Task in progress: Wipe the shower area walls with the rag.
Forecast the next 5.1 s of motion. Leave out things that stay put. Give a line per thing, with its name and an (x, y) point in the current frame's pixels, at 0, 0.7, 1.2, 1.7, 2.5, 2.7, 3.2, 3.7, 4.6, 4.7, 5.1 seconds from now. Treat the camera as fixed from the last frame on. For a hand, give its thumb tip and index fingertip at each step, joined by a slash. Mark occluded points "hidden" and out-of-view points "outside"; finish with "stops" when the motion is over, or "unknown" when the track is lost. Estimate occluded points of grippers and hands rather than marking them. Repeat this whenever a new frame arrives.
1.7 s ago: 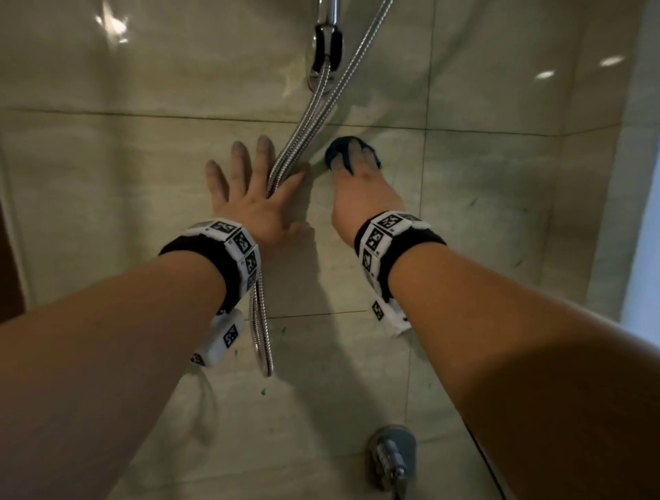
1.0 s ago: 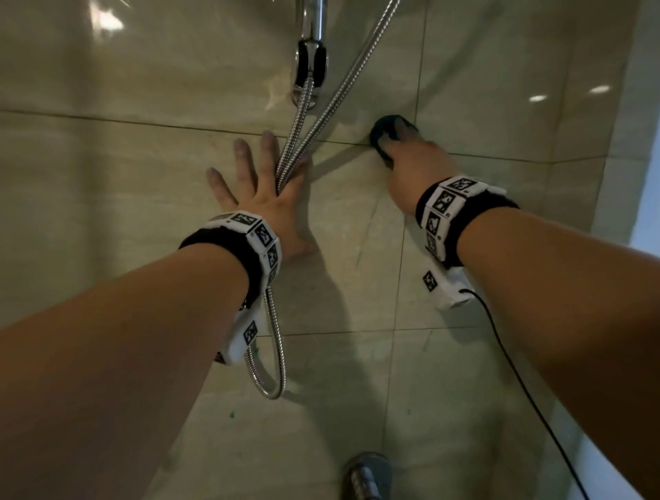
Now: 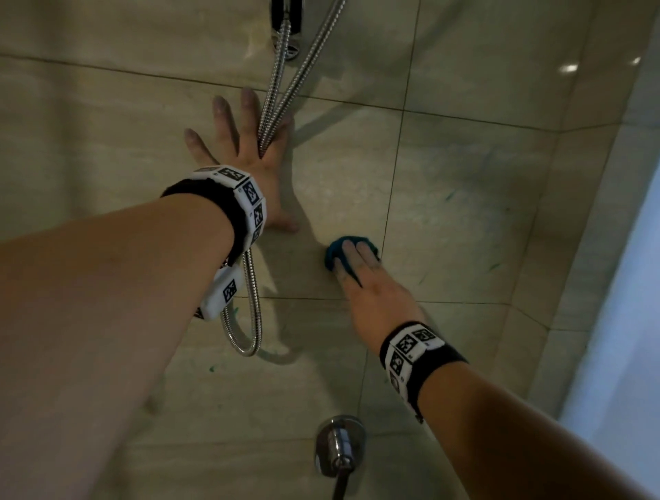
teal rag: (351, 253) (380, 163) (382, 153) (353, 134) (385, 135) (369, 225) (377, 184) (369, 235) (293, 274) (294, 294) (354, 167)
metal shower hose: (266, 139) (264, 142) (264, 145) (264, 140) (263, 146) (262, 165) (261, 171) (261, 170) (242, 216) stops
left hand: (305, 231)/(285, 109) (306, 232)/(285, 115) (305, 235)/(286, 118) (309, 235)/(285, 115) (306, 232)/(285, 122) (299, 249)/(278, 136) (300, 253)/(280, 142) (299, 251)/(280, 141) (265, 264)/(266, 199) (263, 262)/(265, 201) (270, 260)/(265, 200)
right hand: (362, 291)/(337, 251) (383, 224)/(371, 171) (385, 204)/(376, 150) (370, 195)/(345, 138) (387, 202)/(374, 142) (372, 291)/(357, 233) (367, 241)/(372, 183) (354, 296)/(359, 234) (303, 322)/(286, 290) (305, 340)/(286, 308) (361, 222)/(348, 171)

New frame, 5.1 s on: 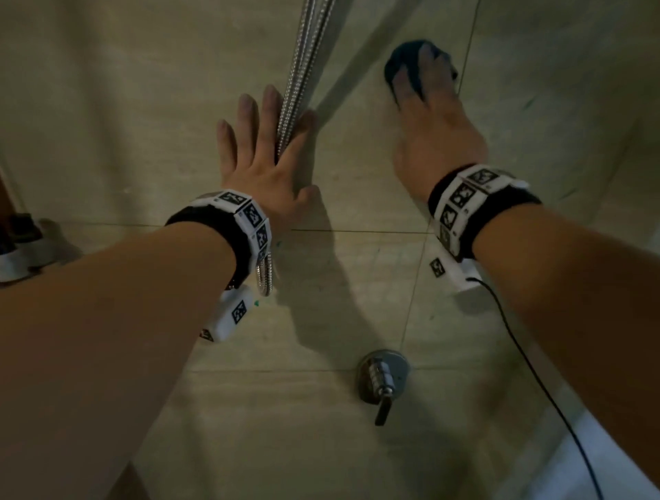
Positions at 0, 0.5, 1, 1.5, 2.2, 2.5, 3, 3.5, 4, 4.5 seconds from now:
teal rag: (415, 64) (405, 156) (433, 100) (440, 271) (561, 380) (583, 342) (537, 321) (525, 303) (526, 299) (507, 317)
metal shower hose: (285, 134) (284, 136) (286, 130) (329, 151) (527, 207) (589, 186) stops
left hand: (313, 187)/(307, 114) (322, 181)/(305, 115) (329, 184)/(304, 119) (348, 250)/(341, 164) (466, 308)/(453, 241) (577, 318)/(558, 301) (509, 302)/(514, 302) (486, 267)/(488, 268) (491, 258)/(491, 248) (486, 271)/(494, 260)
right hand: (419, 138)/(406, 72) (399, 207)/(401, 150) (427, 162)/(422, 106) (490, 250)/(457, 225) (615, 356)/(592, 333) (632, 317)/(606, 293) (592, 297)/(573, 278) (582, 289)/(566, 270) (573, 297)/(558, 277) (538, 311)/(517, 317)

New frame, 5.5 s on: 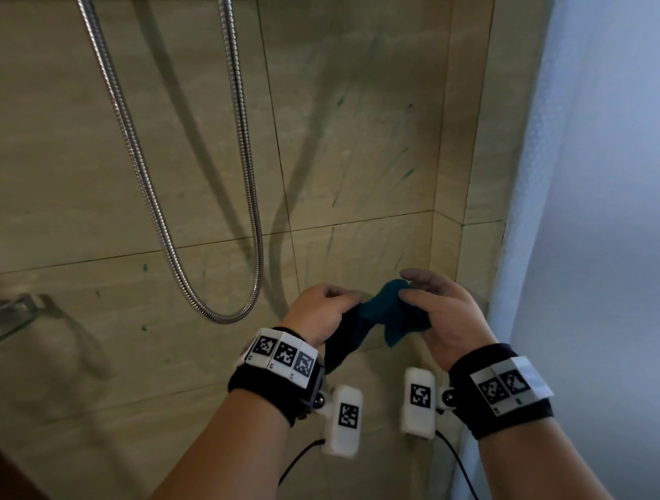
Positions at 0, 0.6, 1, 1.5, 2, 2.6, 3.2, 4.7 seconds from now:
teal rag: (382, 312) (378, 324) (369, 332) (366, 331) (375, 326) (375, 343) (375, 352) (387, 323)
left hand: (366, 288)/(358, 297) (367, 300)/(360, 299) (368, 310)/(364, 302) (362, 307)/(355, 297) (366, 305)/(362, 287) (349, 307)/(352, 305) (349, 291)/(337, 303) (367, 254)/(373, 283)
right hand: (403, 293)/(402, 276) (400, 299)/(402, 287) (394, 306)/(381, 316) (382, 309)/(376, 315) (411, 304)/(405, 293) (395, 315)/(390, 315) (387, 321)/(386, 316) (406, 288)/(379, 303)

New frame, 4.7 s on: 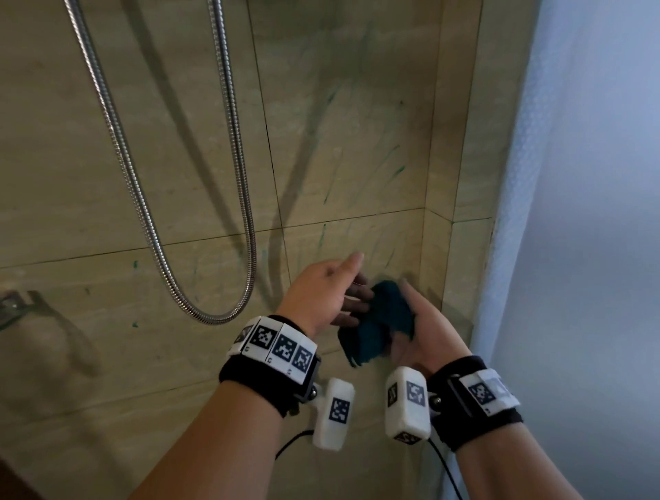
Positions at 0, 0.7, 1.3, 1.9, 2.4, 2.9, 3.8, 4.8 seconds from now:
teal rag: (377, 320) (410, 133) (375, 24) (363, 72) (345, 100) (338, 21) (316, 19) (392, 43)
left hand: (357, 251)/(363, 280) (296, 140)/(259, 53) (282, 120)/(235, 55) (272, 119)/(236, 60) (277, 132)/(235, 59) (291, 179)/(238, 67) (288, 188)/(241, 68) (289, 191)/(241, 71)
right hand: (396, 285)/(369, 300) (414, 120)/(405, 113) (366, 48)/outside (317, 99)/(329, 42) (299, 145)/(310, 87) (285, 55)/outside (265, 63)/outside (321, 40)/outside

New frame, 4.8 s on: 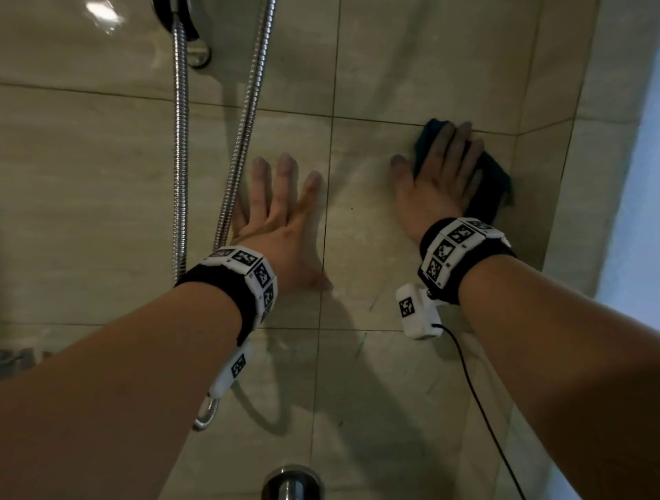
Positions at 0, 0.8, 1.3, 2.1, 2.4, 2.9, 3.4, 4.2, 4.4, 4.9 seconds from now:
teal rag: (464, 170) (379, 229) (382, 159) (393, 131) (376, 197) (465, 162) (436, 154) (366, 281) (381, 224) (363, 220)
right hand: (394, 160)/(443, 127) (335, 265)/(342, 211) (326, 194)/(348, 142) (333, 157)/(360, 104) (326, 234)/(340, 181) (422, 170)/(441, 126) (433, 162)/(430, 130) (368, 303)/(330, 272) (382, 237)/(361, 202) (362, 242)/(354, 198)

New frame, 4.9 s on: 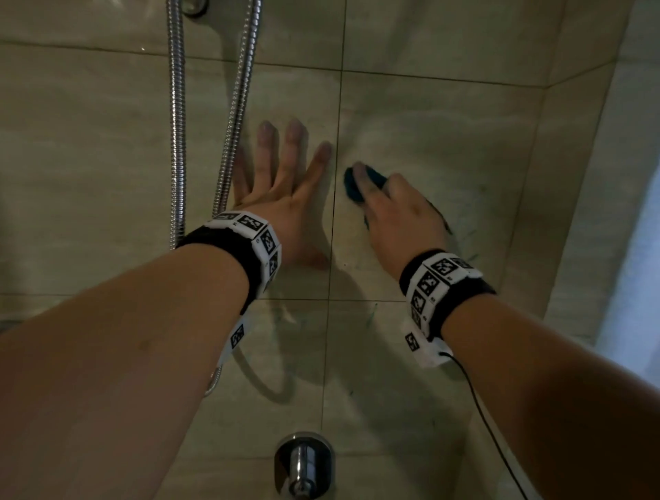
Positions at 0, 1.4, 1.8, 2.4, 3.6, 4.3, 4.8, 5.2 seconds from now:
teal rag: (374, 186) (471, 250) (374, 240) (467, 275) (373, 244) (373, 250) (386, 226) (379, 279)
left hand: (338, 270)/(323, 144) (337, 275)/(327, 150) (349, 266)/(325, 149) (327, 278)/(320, 156) (336, 275)/(325, 151) (333, 275)/(322, 155) (324, 276)/(323, 157) (325, 275)/(323, 155)
right hand: (374, 209)/(365, 162) (478, 245)/(494, 210) (362, 262)/(364, 218) (461, 283)/(469, 250) (367, 277)/(345, 230) (377, 278)/(343, 238) (381, 254)/(360, 210) (396, 276)/(373, 249)

